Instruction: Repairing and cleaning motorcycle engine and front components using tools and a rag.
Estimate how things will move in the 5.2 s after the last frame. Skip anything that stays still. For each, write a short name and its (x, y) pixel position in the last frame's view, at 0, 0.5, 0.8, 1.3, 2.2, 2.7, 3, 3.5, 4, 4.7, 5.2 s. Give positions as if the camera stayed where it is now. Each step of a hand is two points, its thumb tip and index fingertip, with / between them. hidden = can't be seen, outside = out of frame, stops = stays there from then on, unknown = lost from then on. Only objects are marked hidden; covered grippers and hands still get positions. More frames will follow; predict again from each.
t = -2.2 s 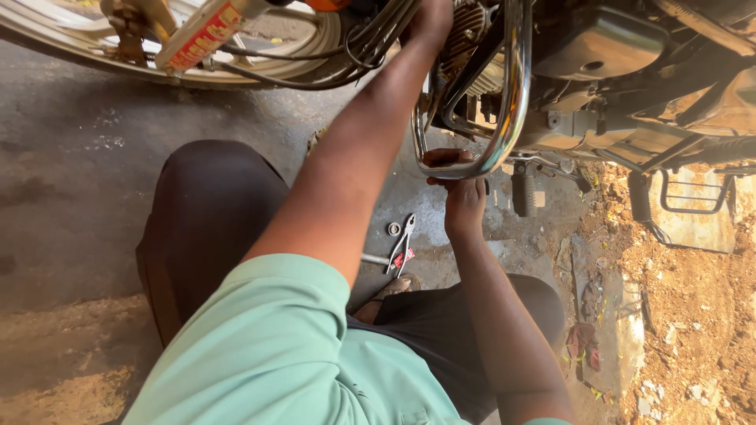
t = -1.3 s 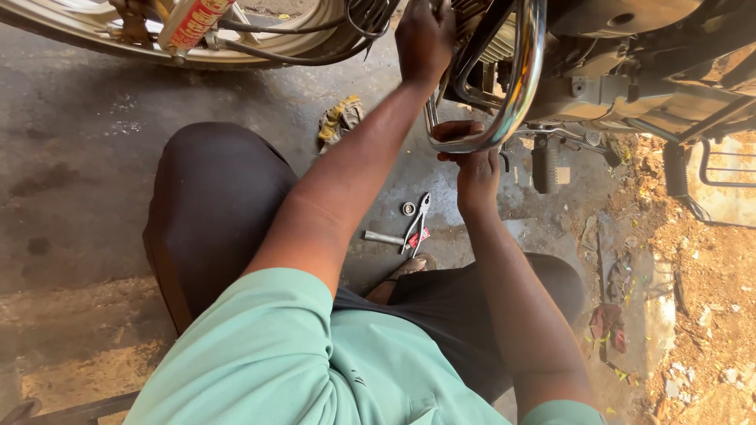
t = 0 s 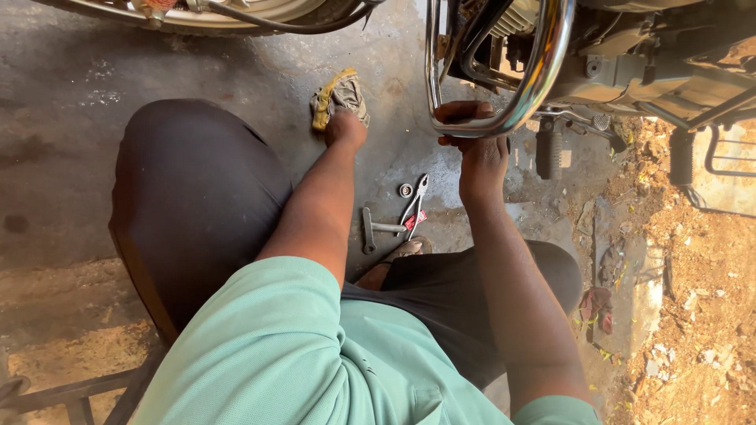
dirty grey-yellow rag: (339, 98) (381, 58) (442, 17) (444, 17) (419, 84) (421, 99) (417, 119) (405, 96) outside outside outside
left hand: (352, 123)/(351, 123) (405, 28)/(418, 35) outside outside (417, 31)/(432, 40) (403, 77)/(417, 82) (416, 105)/(425, 112) (402, 65)/(418, 67) (447, 23)/(442, 18) outside/(462, 1) (447, 10)/(447, 19)
right hand: (492, 104)/(450, 112) (488, 107)/(450, 114) (493, 111)/(455, 115) (495, 111)/(457, 116) (446, 96)/(448, 89) (443, 85)/(448, 90) (448, 79)/(454, 87) (468, 77)/(467, 74) (472, 111)/(458, 112) (452, 109)/(451, 100) (465, 106)/(447, 113)

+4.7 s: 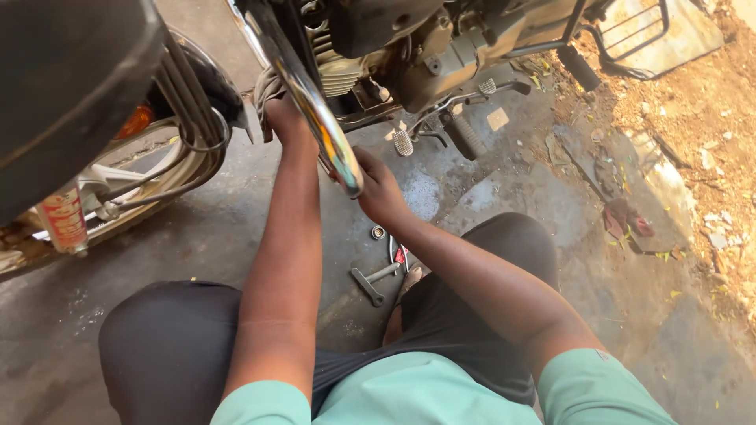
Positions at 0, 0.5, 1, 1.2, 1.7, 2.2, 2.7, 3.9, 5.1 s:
left hand: (296, 77)/(298, 76) (295, 88)/(300, 93) (279, 97)/(288, 90) (285, 94)/(296, 91) (291, 85)/(293, 90) (285, 91)/(290, 91) (296, 90)/(300, 96) (279, 96)/(290, 93) (274, 98)/(286, 92)

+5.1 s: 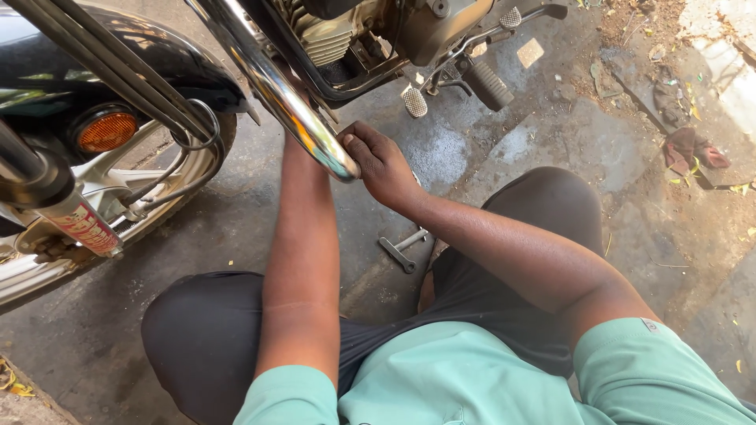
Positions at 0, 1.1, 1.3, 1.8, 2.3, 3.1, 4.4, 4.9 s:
dirty grey-yellow rag: hidden (242, 78) (241, 75) (243, 67) (247, 62) (246, 59) (283, 155) (329, 224)
round metal engine cap: hidden hidden hidden hidden hidden hidden (292, 143) (350, 235)
left hand: (271, 75)/(282, 66) (273, 67)/(282, 70) (271, 68)/(282, 74) (268, 61)/(279, 71) (268, 49)/(277, 77) (269, 44)/(268, 63) (277, 141)/(271, 143) (334, 231)/(318, 227)
right hand: (348, 134)/(339, 147) (344, 138)/(337, 152) (345, 137)/(338, 152) (347, 137)/(340, 151) (341, 146)/(333, 145) (342, 145)/(335, 146) (386, 183)/(394, 171) (369, 256)/(352, 229)

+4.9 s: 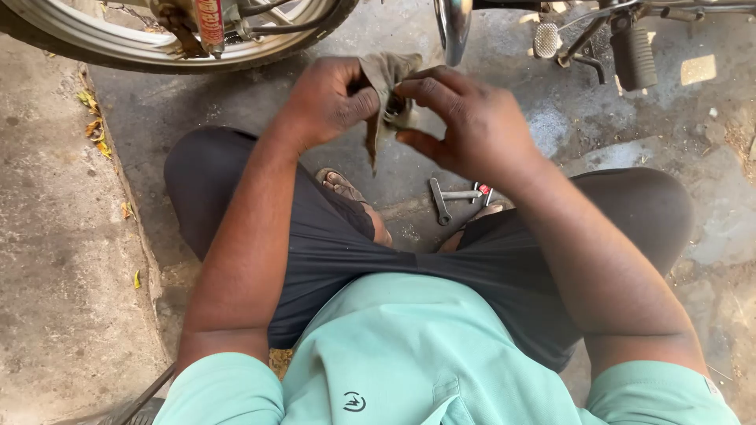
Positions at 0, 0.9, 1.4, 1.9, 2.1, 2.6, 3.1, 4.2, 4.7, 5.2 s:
dirty grey-yellow rag: (384, 94) (355, 124) (356, 163) (375, 151) (386, 147) (385, 143) (399, 133) (657, 55) (646, 31) (634, 9)
round metal engine cap: (397, 109) (445, 86) hidden hidden hidden hidden hidden hidden hidden hidden
left hand: (385, 98)/(373, 96) (365, 104)/(379, 79) (374, 137)/(377, 128) (403, 124)/(378, 132) (423, 115)/(395, 126) (426, 120)/(404, 123) (426, 119)/(407, 116) (430, 128)/(424, 113) (418, 151)/(413, 125) (412, 150)/(410, 122)
right hand: (402, 131)/(402, 89) (441, 106)/(454, 74) unknown

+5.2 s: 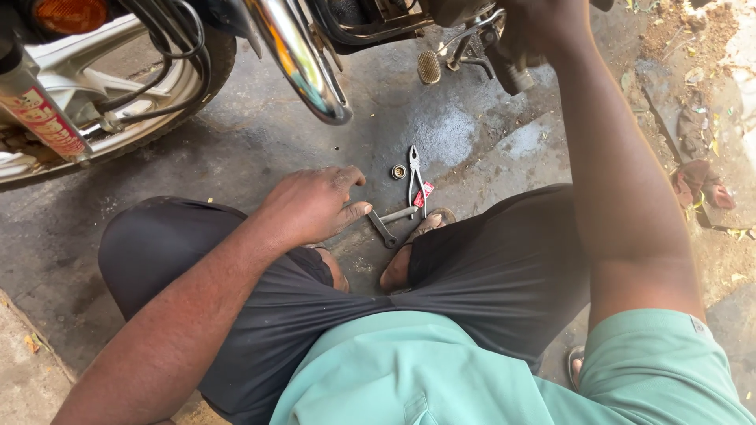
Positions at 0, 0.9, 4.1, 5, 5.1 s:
dirty grey-yellow rag: (515, 41) (376, 130) (428, 191) (428, 180) (413, 179)
left hand: (368, 211)/(357, 183) (369, 220)/(353, 196) (319, 138)/(320, 141) (350, 167)/(334, 163) (348, 167)/(323, 165)
right hand: (499, 5)/(504, 14) (379, 140)/(376, 127) (397, 190)/(385, 167) (394, 174)/(395, 168) (391, 174)/(392, 166)

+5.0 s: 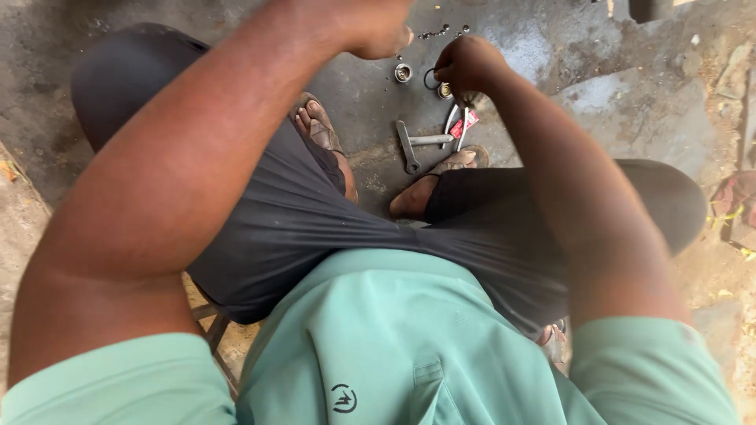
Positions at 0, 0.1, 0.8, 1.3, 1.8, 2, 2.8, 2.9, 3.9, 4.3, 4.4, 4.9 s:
dirty grey-yellow rag: (468, 97) (450, 93) (427, 100) (456, 93) (456, 90) (454, 90) (392, 90) (391, 91) (523, 63) (519, 70) (530, 71) (621, 57)
round metal engine cap: (403, 73) (403, 73) (403, 73) (403, 73) (403, 73) (403, 73) hidden hidden hidden hidden hidden (474, 70)
black rubber O-ring: (432, 78) (426, 72) (428, 59) (430, 49) (430, 49) (430, 49) (430, 49) (430, 49) hidden hidden hidden hidden
left hand: (402, 33)/(384, 24) (403, 29)/(373, 18) (415, 52)/(393, 29) (414, 55)/(394, 28) (403, 49)/(383, 27) (403, 48)/(381, 28) (402, 51)/(382, 33) (401, 51)/(382, 34) (538, 5)/(526, 57) (525, 6)/(514, 56) (531, 12)/(518, 58) (504, 63)/(521, 53)
right hand: (435, 76)/(438, 70) (430, 78)/(433, 69) (417, 71)/(421, 63) (411, 73)/(405, 64) (409, 79)/(404, 75) (407, 79)/(405, 76) (393, 98)/(398, 62) (394, 101)/(397, 62) (504, 91)/(516, 30) (505, 91)/(541, 16) (517, 85)/(554, 21) (672, 23)/(669, 9)

